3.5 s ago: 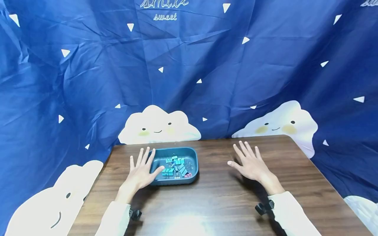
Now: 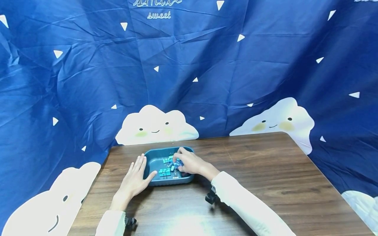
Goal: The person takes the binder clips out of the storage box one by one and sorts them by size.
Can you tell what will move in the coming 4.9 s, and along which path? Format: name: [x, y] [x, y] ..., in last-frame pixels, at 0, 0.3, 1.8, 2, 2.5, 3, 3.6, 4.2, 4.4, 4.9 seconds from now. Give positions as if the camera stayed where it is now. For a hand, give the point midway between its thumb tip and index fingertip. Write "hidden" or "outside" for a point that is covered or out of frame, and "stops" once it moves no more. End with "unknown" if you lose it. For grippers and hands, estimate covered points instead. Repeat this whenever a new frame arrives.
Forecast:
large blue binder clip: [178, 165] [182, 162] [205, 147] [211, 145] [222, 146] [225, 149] [225, 153] stops
right hand: [180, 165] [183, 163] [209, 145] [216, 143] [226, 143] [230, 145] [229, 151] stops

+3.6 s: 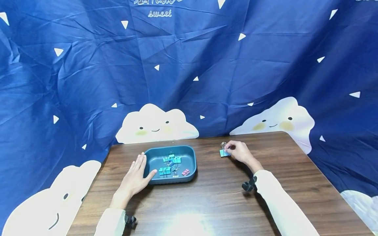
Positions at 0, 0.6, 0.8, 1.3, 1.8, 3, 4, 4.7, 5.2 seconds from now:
right hand: [230, 150] [230, 151] [229, 151] [231, 150] [233, 147] [205, 146] [183, 150] [180, 160] [181, 164]

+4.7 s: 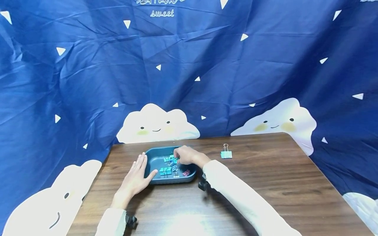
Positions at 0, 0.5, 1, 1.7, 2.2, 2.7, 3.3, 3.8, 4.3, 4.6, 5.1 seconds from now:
large teal binder clip: [176, 161] [178, 164] [180, 166] [182, 169] [183, 167] [185, 162] [188, 158] [193, 154] [202, 151] [208, 149] [220, 146]
right hand: [181, 160] [182, 165] [184, 168] [185, 165] [186, 162] [189, 158] [194, 153] [200, 150] [209, 147] [216, 146] [228, 143]

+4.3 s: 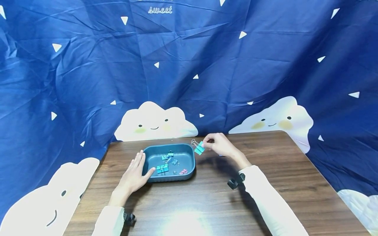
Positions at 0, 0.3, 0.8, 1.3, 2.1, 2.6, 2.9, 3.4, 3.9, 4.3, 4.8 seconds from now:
large teal binder clip: [200, 149] [206, 147] [218, 144] [231, 142] [239, 145] [242, 147] [242, 149] stops
right hand: [207, 145] [214, 144] [226, 141] [239, 139] [248, 142] [250, 144] [251, 146] [250, 148] stops

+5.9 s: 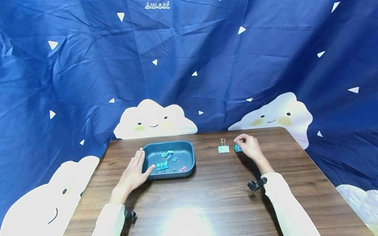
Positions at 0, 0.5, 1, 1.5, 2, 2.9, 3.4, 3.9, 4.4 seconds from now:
right hand: [240, 140] [218, 139] [200, 140] [183, 145] [170, 149] [162, 162] [166, 165] [168, 164] [167, 161]

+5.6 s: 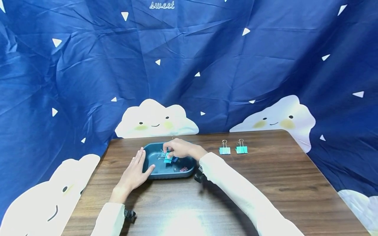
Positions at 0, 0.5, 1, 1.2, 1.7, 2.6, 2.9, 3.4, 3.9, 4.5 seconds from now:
large teal binder clip: [169, 158] [172, 152] [178, 147] [181, 146] [190, 142] [203, 143] [207, 145] [209, 150] stops
right hand: [170, 155] [176, 148] [182, 144] [185, 143] [195, 139] [210, 140] [214, 143] [216, 148] stops

